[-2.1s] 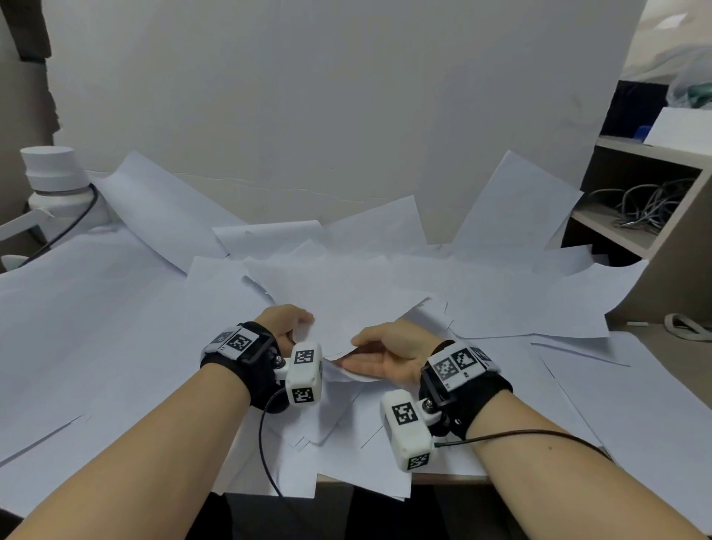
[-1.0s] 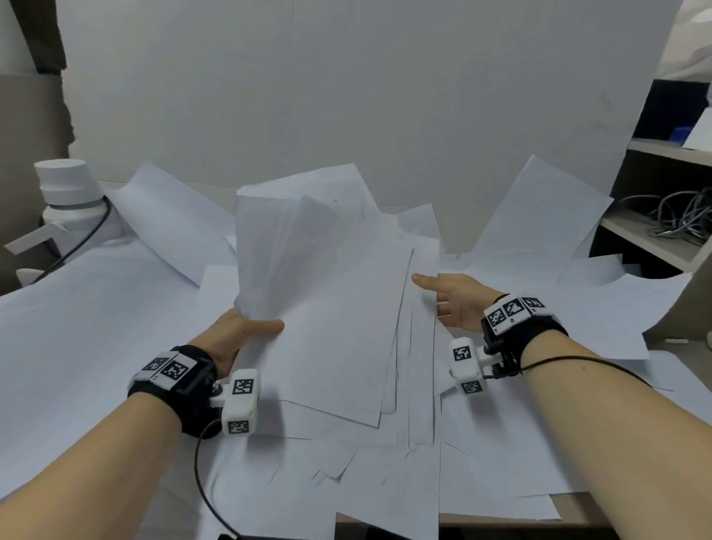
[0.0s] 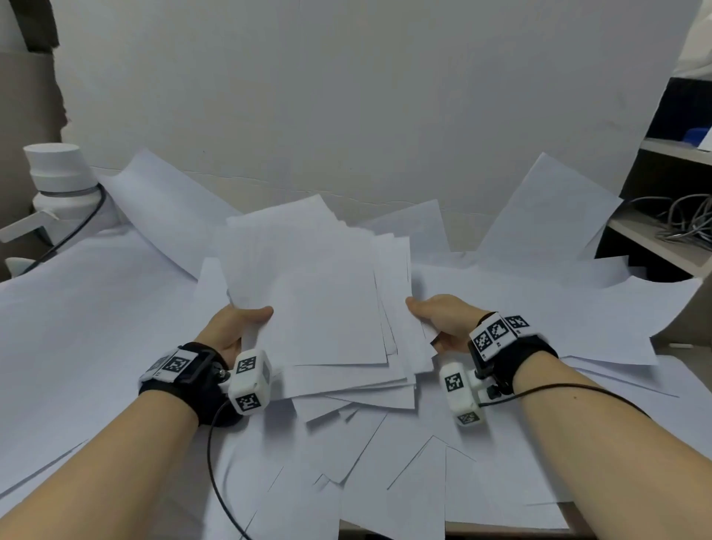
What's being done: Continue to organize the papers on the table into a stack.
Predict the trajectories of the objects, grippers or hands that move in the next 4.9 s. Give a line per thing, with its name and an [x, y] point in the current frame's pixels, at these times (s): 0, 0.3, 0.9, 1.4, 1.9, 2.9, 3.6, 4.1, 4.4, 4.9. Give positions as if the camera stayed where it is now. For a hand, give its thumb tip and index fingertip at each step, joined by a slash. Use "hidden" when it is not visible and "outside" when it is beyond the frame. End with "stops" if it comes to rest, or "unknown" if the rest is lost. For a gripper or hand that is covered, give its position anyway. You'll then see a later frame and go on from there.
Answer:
stack of white paper sheets: [328, 306] [330, 321] [325, 311] [327, 328] [328, 313] [330, 325] [322, 331] [329, 327] [343, 326] [343, 296]
left hand: [271, 314]/[278, 300] [278, 324]/[278, 309] [283, 307]/[285, 294] [284, 307]/[288, 300] [273, 288]/[277, 283] [260, 276]/[263, 286] [268, 267]/[284, 274] [249, 230]/[261, 233] [255, 233]/[280, 278] [293, 263]/[298, 285]
right hand: [404, 301]/[408, 327] [399, 318]/[407, 338] [386, 293]/[387, 294] [377, 290]/[372, 293] [398, 295]/[383, 294] [389, 313]/[384, 306] [389, 326]/[377, 318] [394, 323]/[381, 312] [400, 316]/[394, 304] [405, 287]/[403, 269]

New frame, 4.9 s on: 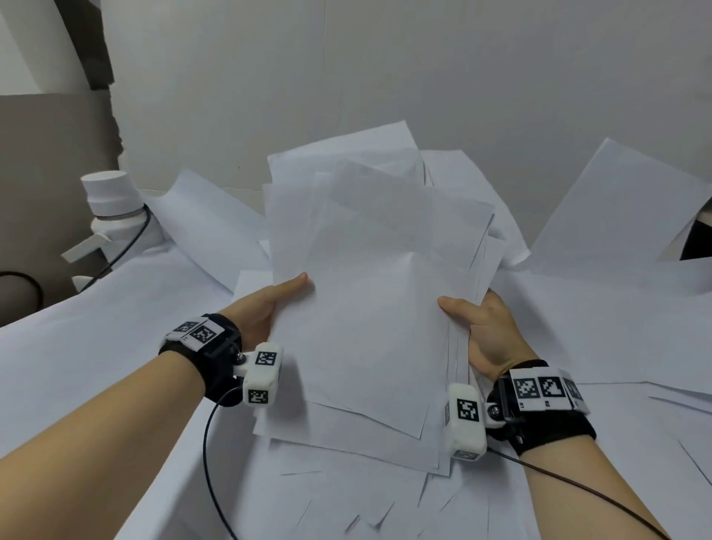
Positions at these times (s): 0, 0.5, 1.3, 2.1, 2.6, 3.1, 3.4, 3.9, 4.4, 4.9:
stack of white paper sheets: [373, 312] [381, 313] [383, 341] [367, 347] [361, 344] [355, 323] [351, 332] [352, 342] [364, 314] [368, 222]
left hand: [317, 279]/[326, 300] [324, 308]/[333, 317] [324, 344]/[330, 334] [312, 298]/[336, 321] [314, 350]/[323, 331] [312, 324]/[314, 302] [305, 311]/[310, 292] [320, 300]/[317, 290] [320, 267]/[316, 246] [316, 202]/[317, 191]
right hand: [441, 301]/[438, 280] [439, 297]/[433, 284] [481, 249]/[477, 257] [445, 361]/[421, 370] [491, 336]/[476, 319] [456, 291]/[435, 300] [411, 291]/[409, 286] [395, 293]/[397, 289] [416, 257]/[420, 244] [436, 192]/[444, 181]

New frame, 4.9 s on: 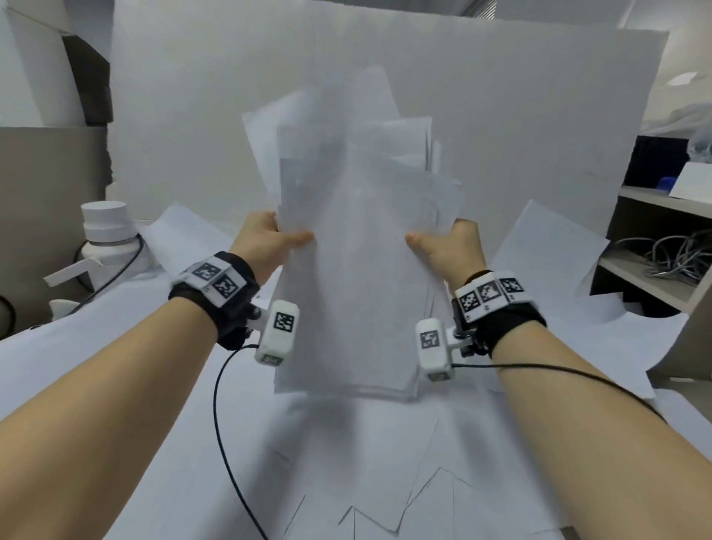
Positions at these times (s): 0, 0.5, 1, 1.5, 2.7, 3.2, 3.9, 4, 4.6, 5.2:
stack of white paper sheets: [354, 256] [345, 247] [349, 256] [330, 212] [346, 291] [353, 289] [352, 291] [352, 287] [350, 293] [349, 294]
left hand: [311, 238]/[312, 229] [316, 237]/[295, 216] [325, 243]/[313, 213] [295, 222]/[289, 206] [274, 298]/[272, 289] [310, 288]/[299, 275] [302, 296]/[292, 276] [304, 288]/[289, 268] [308, 275]/[288, 255] [292, 292]/[286, 281]
right hand: [407, 235]/[413, 227] [396, 252]/[415, 236] [383, 235]/[403, 217] [391, 266]/[406, 262] [405, 286]/[405, 278] [400, 283]/[399, 272] [405, 279]/[404, 263] [403, 275]/[409, 255] [413, 259]/[416, 241] [405, 295]/[400, 284]

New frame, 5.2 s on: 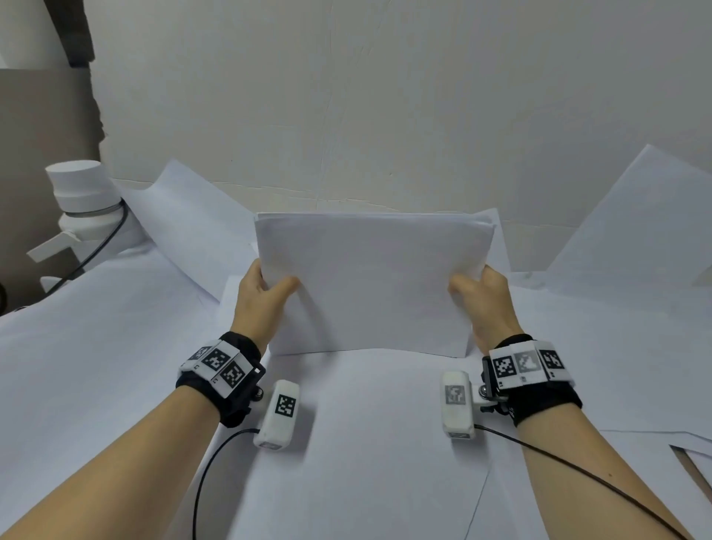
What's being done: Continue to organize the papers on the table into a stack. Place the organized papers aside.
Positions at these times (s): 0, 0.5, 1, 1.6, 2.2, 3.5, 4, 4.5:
stack of white paper sheets: [373, 283] [377, 296] [400, 248] outside outside outside outside outside
loose bundle of white paper sheets: hidden hidden hidden hidden hidden outside outside [503, 206]
left hand: [296, 280]/[292, 264] [288, 301]/[288, 277] [291, 256]/[280, 222] outside/[703, 302] [711, 443]/[690, 416] [660, 310]/[647, 301] [667, 190]/[657, 195] [436, 242]/[430, 241]
right hand: [450, 286]/[443, 270] [467, 325]/[462, 307] [518, 299]/[517, 300] outside outside outside outside outside

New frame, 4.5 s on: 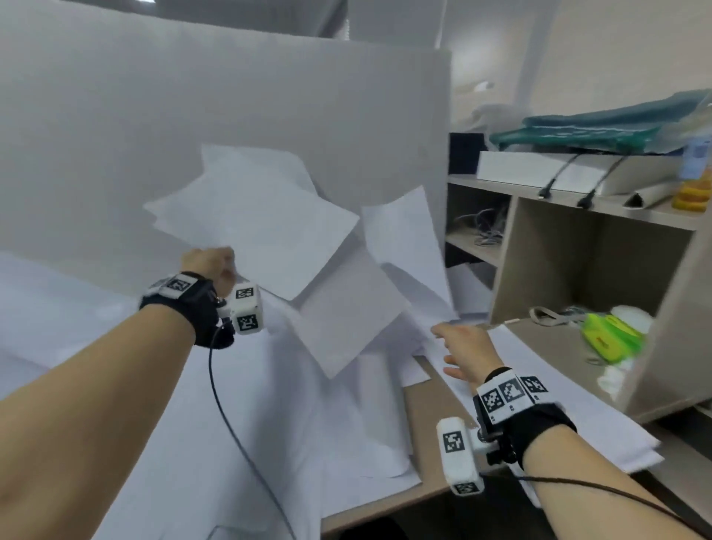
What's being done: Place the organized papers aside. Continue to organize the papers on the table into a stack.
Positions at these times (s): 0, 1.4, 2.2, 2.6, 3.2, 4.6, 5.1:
loose bundle of white paper sheets: [278, 239] [162, 287] [178, 327] [180, 326] [183, 325] [241, 379] [267, 372]
left hand: [242, 269]/[236, 269] [148, 337]/[165, 338] [156, 365]/[171, 363] unknown
right hand: [433, 333]/[436, 342] [343, 362]/[357, 364] [264, 363]/[265, 368] unknown

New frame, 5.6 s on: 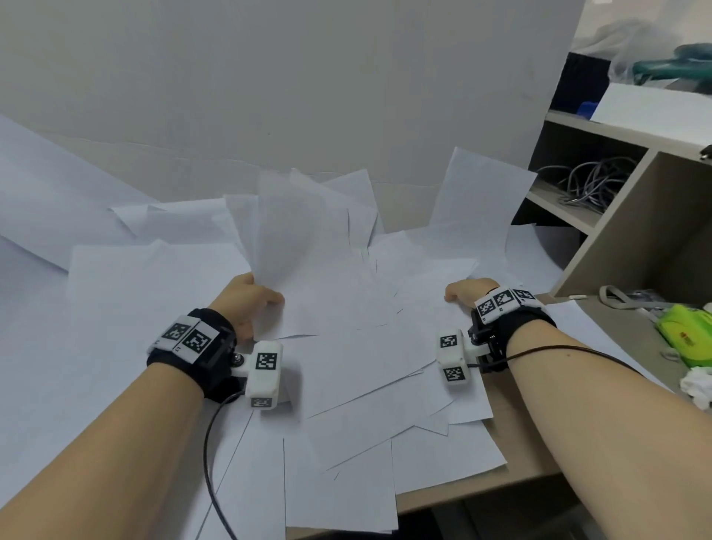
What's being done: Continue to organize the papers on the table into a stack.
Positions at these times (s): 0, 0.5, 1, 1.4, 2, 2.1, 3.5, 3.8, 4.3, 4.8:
loose bundle of white paper sheets: [339, 317] [350, 318] [361, 321] [355, 320] [385, 254] [368, 276] [301, 300] [300, 304] [294, 324] [294, 327]
left hand: [277, 303]/[282, 289] [281, 306]/[285, 293] [289, 321]/[298, 313] [289, 313]/[293, 306] [279, 300]/[287, 304] [269, 290]/[282, 297] [224, 296]/[230, 285] [209, 287]/[218, 278] [240, 297]/[246, 292] [236, 318]/[245, 303]
right hand: [450, 296]/[457, 305] [437, 294]/[456, 301] [454, 285]/[442, 278] [504, 182]/[504, 177] [491, 179]/[488, 178] [458, 218]/[462, 215] [414, 226]/[412, 230] [405, 238]/[402, 240] [359, 220]/[354, 246] [343, 206]/[344, 228]

